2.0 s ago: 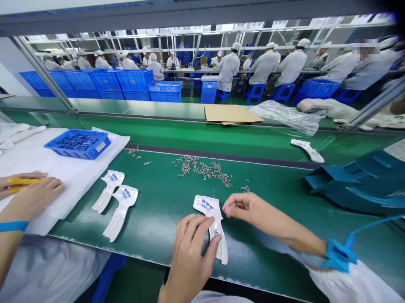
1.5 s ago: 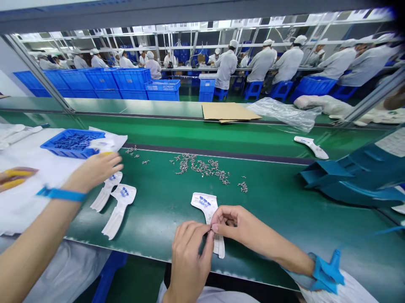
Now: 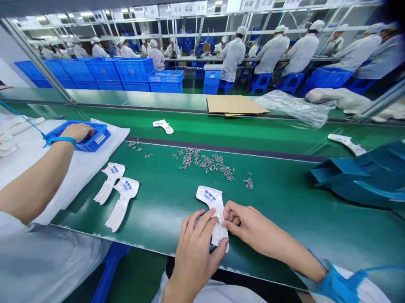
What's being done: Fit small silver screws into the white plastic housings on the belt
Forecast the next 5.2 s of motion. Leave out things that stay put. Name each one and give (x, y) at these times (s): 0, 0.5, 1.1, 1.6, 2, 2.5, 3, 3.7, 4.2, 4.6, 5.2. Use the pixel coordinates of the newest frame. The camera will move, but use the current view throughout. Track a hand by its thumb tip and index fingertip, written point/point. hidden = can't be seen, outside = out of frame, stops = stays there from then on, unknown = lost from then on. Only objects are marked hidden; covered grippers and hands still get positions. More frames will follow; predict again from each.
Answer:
white plastic housing: (216, 214) (216, 211) (234, 159) (296, 136) stops
white plastic housing: (123, 200) (123, 200) (123, 200) (123, 200) (123, 200) (127, 196) (218, 218) stops
left hand: (220, 239)/(220, 220) (216, 231)/(215, 213) (189, 202)/(187, 190) (71, 145)/(93, 155) unknown
right hand: (224, 221)/(227, 223) (216, 220)/(217, 219) (235, 168)/(233, 174) (250, 142)/(248, 140) (253, 181)/(247, 172) (256, 176)/(246, 175) (256, 173)/(254, 175) (229, 226)/(225, 225) (227, 223)/(222, 220) (226, 225)/(219, 217) (237, 171)/(233, 170)

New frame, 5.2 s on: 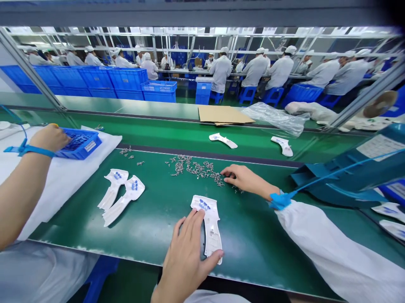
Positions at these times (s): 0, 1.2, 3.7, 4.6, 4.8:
white plastic housing: (209, 223) (207, 221) (283, 133) stops
white plastic housing: (127, 199) (127, 199) (206, 217) stops
left hand: (215, 249)/(206, 212) (219, 250)/(206, 215) (193, 236)/(196, 213) (194, 237)/(196, 216) (197, 236)/(192, 215)
right hand: (227, 177)/(223, 176) (212, 232)/(220, 238) (241, 180)/(238, 182) (234, 186)/(233, 190) (239, 181)/(235, 186)

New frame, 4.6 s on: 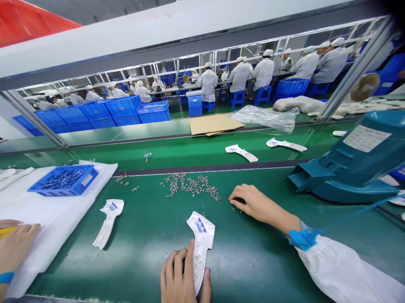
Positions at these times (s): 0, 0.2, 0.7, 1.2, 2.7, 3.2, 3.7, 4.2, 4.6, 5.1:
white plastic housing: (201, 244) (201, 244) (201, 243) (199, 243) (201, 253) (202, 252) (202, 252) (201, 252) stops
left hand: (196, 268)/(193, 243) (199, 267)/(190, 242) (199, 266)/(192, 242) (207, 271)/(200, 253) (215, 278)/(208, 243) stops
right hand: (231, 201)/(231, 205) (234, 196)/(232, 201) (241, 197)/(233, 198) (235, 199)/(234, 205) (245, 197)/(238, 197) (238, 201)/(239, 204) (234, 203)/(229, 201) (222, 208)/(218, 210) (220, 231)/(222, 237) (220, 259)/(222, 265)

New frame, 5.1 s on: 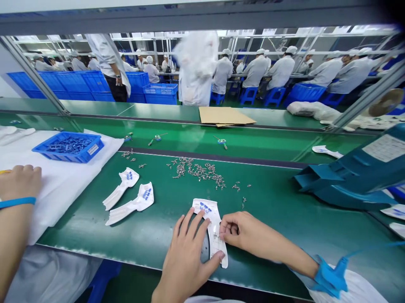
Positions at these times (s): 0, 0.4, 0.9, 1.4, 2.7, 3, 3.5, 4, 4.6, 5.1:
white plastic housing: (213, 227) (213, 227) (213, 224) (212, 221) (267, 152) stops
white plastic housing: (134, 205) (134, 205) (134, 205) (134, 205) (184, 205) (186, 207) (185, 203) stops
left hand: (215, 251)/(211, 222) (215, 252)/(211, 222) (214, 250)/(210, 221) (211, 244)/(209, 216) (191, 237)/(202, 222) (199, 236)/(204, 223) (219, 217)/(227, 210) (216, 220)/(226, 218) (211, 216)/(218, 223) (208, 222)/(213, 221)
right hand: (223, 236)/(224, 242) (221, 237)/(223, 243) (220, 233)/(225, 231) (212, 233)/(216, 236) (252, 189)/(247, 189) (247, 187)/(248, 191) (226, 213)/(227, 218) (224, 210)/(227, 219) (230, 212)/(233, 219) (213, 214)/(213, 221)

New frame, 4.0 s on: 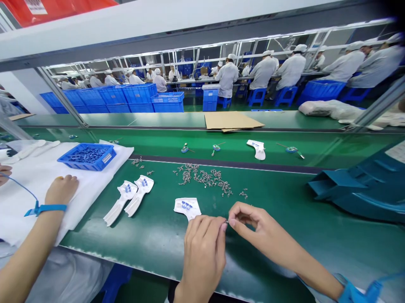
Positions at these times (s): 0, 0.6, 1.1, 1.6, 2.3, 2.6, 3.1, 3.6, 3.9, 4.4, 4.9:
white plastic housing: (189, 210) (189, 210) (189, 210) (196, 223) stops
left hand: (220, 228)/(231, 227) (216, 224)/(223, 231) (213, 230)/(218, 230) (204, 242)/(199, 220) (206, 246)/(204, 226) (206, 246)/(204, 226) (206, 245)/(204, 226) (205, 244)/(203, 225) (204, 243)/(203, 224) (206, 249)/(211, 247) (204, 246)/(207, 241)
right hand: (229, 219)/(232, 228) (236, 221)/(239, 228) (218, 222)/(218, 229) (208, 231)/(212, 238) (207, 233)/(214, 238) (206, 233)/(213, 238) (208, 233)/(207, 233) (239, 215)/(232, 212) (235, 214)/(232, 217) (207, 239)/(205, 236) (205, 233)/(208, 242)

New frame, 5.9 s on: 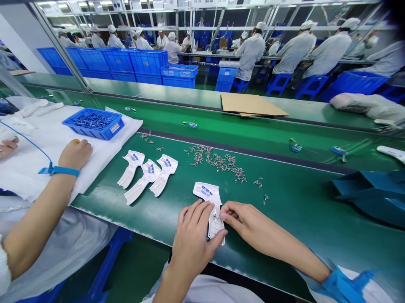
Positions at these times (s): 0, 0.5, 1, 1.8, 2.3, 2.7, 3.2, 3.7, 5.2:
white plastic housing: (213, 208) (213, 208) (213, 205) (343, 133) stops
white plastic housing: (165, 173) (165, 173) (165, 173) (169, 177) (204, 191) (223, 202) (232, 205) stops
white plastic housing: (144, 180) (144, 180) (144, 180) (152, 181) (173, 193) (173, 198) stops
left hand: (221, 231)/(216, 207) (221, 230)/(216, 207) (217, 226)/(214, 205) (161, 202)/(163, 191) (201, 216)/(204, 209) (220, 228)/(224, 220) (228, 234)/(229, 208) (239, 239)/(232, 206) (233, 232)/(233, 210)
right hand: (222, 211)/(224, 224) (221, 212)/(223, 222) (220, 209)/(224, 209) (274, 140)/(270, 141) (267, 175)/(261, 177) (270, 177)/(266, 179) (251, 204)/(250, 210) (233, 211)/(233, 218) (263, 206)/(256, 207)

